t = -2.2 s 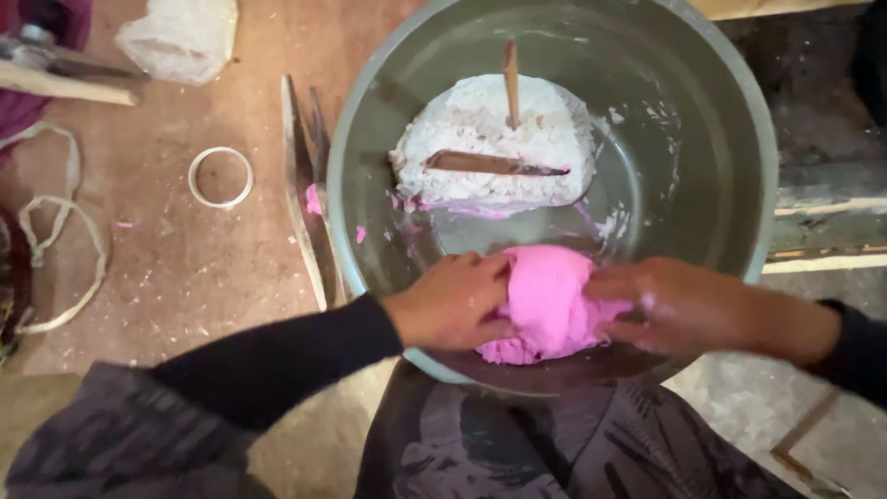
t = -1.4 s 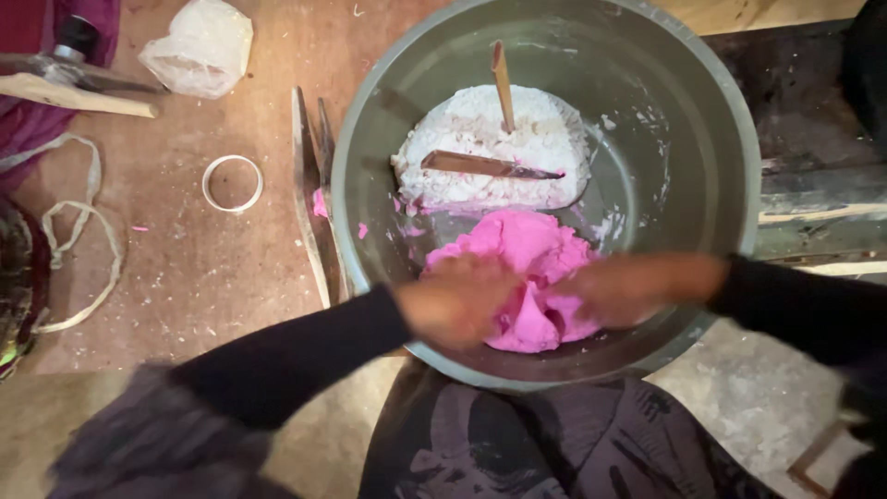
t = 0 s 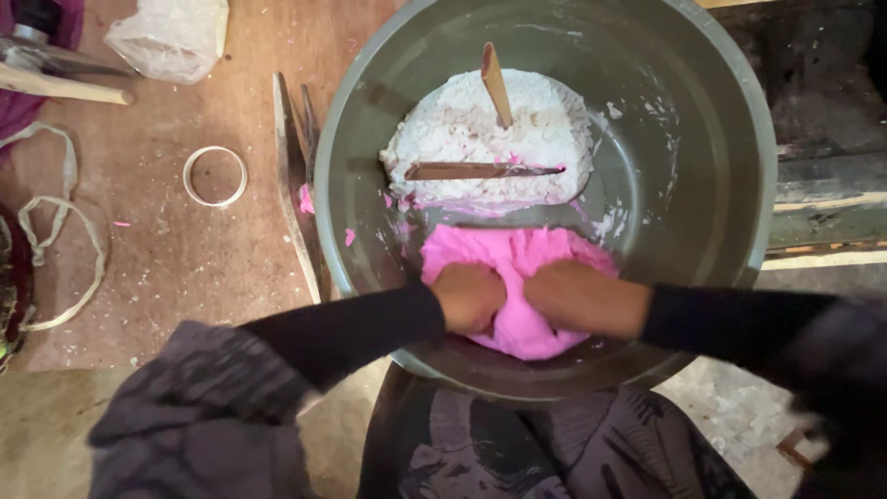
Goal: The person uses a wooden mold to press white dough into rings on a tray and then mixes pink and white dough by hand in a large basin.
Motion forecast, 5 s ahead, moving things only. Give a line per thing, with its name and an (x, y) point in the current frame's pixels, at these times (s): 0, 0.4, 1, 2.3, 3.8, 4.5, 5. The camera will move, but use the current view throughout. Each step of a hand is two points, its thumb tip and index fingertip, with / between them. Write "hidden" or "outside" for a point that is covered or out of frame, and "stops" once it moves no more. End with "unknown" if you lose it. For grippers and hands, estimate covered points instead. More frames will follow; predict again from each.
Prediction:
pink dough lump: (517, 287) (512, 284) (506, 304) (529, 280) (523, 281) (538, 287) (491, 279)
left hand: (489, 326)/(485, 310) (441, 299)/(464, 267) (430, 209)/(423, 179) (511, 260)/(503, 240) (480, 310)/(509, 274) (490, 262)/(502, 244) (465, 229)/(466, 213)
right hand: (552, 314)/(549, 305) (545, 278)/(520, 255) (421, 274)/(409, 256) (597, 237)/(565, 216) (571, 305)/(560, 287) (582, 272)/(560, 270) (516, 327)/(518, 276)

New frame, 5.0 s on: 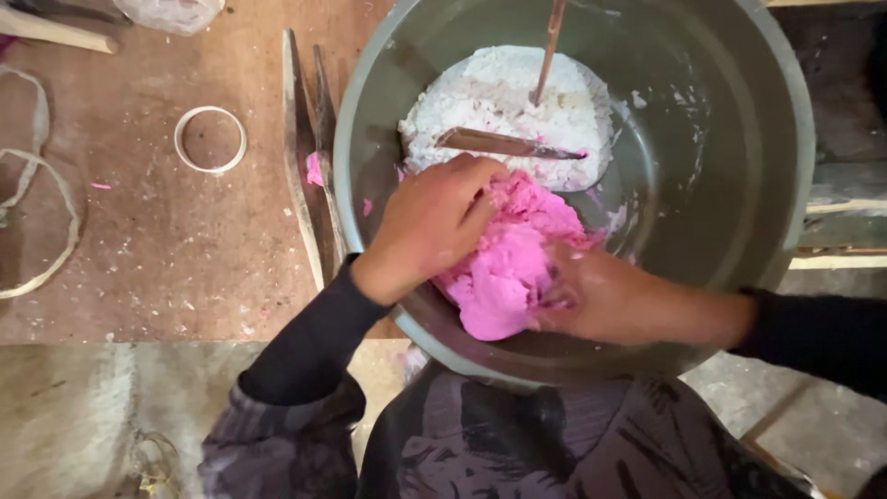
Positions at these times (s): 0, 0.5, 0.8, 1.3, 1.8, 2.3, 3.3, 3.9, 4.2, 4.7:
pink dough lump: (510, 255) (508, 249) (509, 253) (522, 274) (501, 265) (538, 260) (516, 282) (516, 282) (511, 297) (506, 287)
left hand: (502, 195)/(502, 180) (459, 213)/(455, 180) (492, 206)/(502, 208) (499, 277)/(514, 232) (489, 295)/(511, 274) (504, 227)/(510, 183) (468, 193)/(467, 179) (454, 189)/(441, 156) (451, 187)/(440, 154) (449, 195)/(442, 173)
right hand: (534, 306)/(536, 254) (557, 261)/(547, 223) (547, 186)/(523, 204) (571, 288)/(549, 244) (551, 302)/(555, 296) (610, 220)/(621, 216) (549, 244)/(544, 238) (425, 203)/(413, 198) (452, 302)/(445, 280) (581, 333)/(554, 323)

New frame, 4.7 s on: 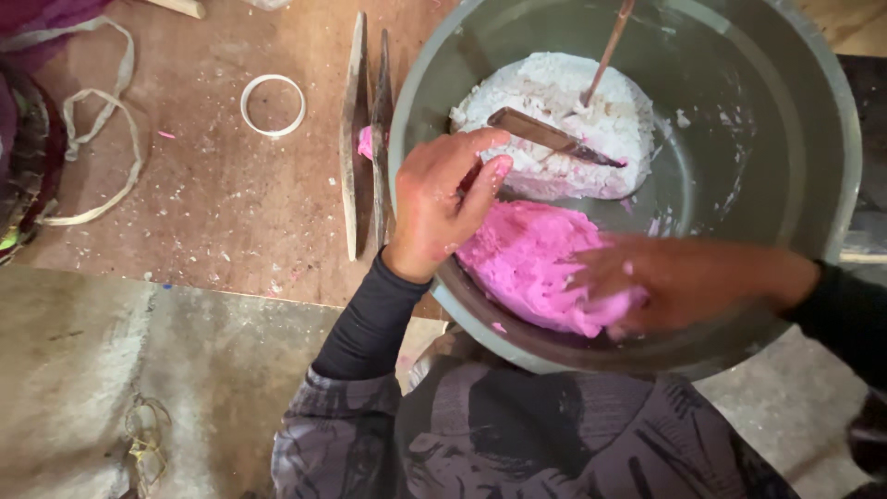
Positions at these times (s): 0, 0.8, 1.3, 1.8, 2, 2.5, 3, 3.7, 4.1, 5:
pink dough lump: (543, 269) (552, 271) (588, 276) (588, 276) (575, 262) (530, 254) (530, 254) (537, 243) (554, 240) (554, 240)
left hand: (502, 161)/(499, 137) (492, 172)/(498, 145) (455, 244)/(514, 140) (482, 267)/(516, 143) (460, 261)/(497, 133) (427, 302)/(467, 118) (498, 237)/(456, 116) (479, 221)/(505, 184) (541, 304)/(553, 273) (541, 323)/(548, 274)
right hand: (616, 322)/(588, 311) (526, 296)/(497, 241) (579, 261)/(579, 218) (606, 239)/(600, 228) (599, 291)/(575, 262) (538, 258)/(534, 236) (525, 280)/(535, 226) (525, 272)/(524, 210) (504, 269)/(524, 213) (735, 360)/(772, 342)

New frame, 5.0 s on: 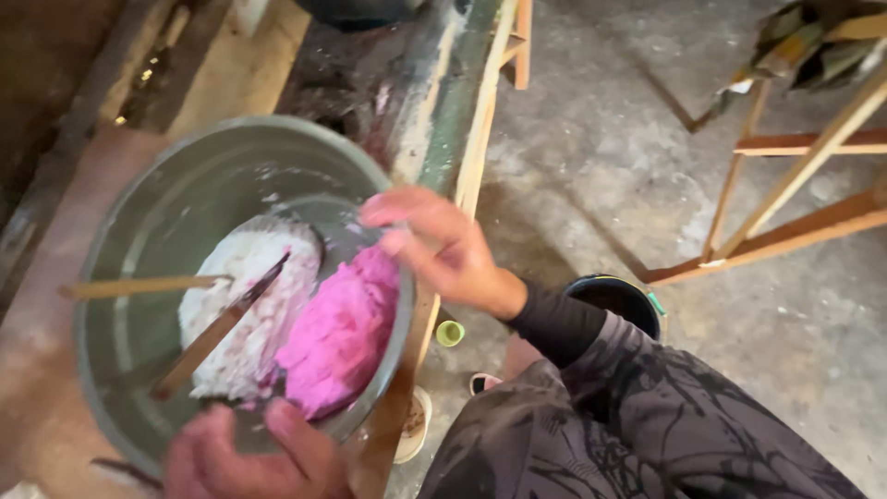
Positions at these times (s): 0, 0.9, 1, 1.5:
left hand: (297, 398)/(259, 389) (527, 235)/(523, 218) (529, 254)/(526, 241) (548, 276)/(543, 274)
right hand: (390, 248)/(374, 228) (592, 300)/(592, 302) (596, 320)/(600, 325) (613, 298)/(607, 304)

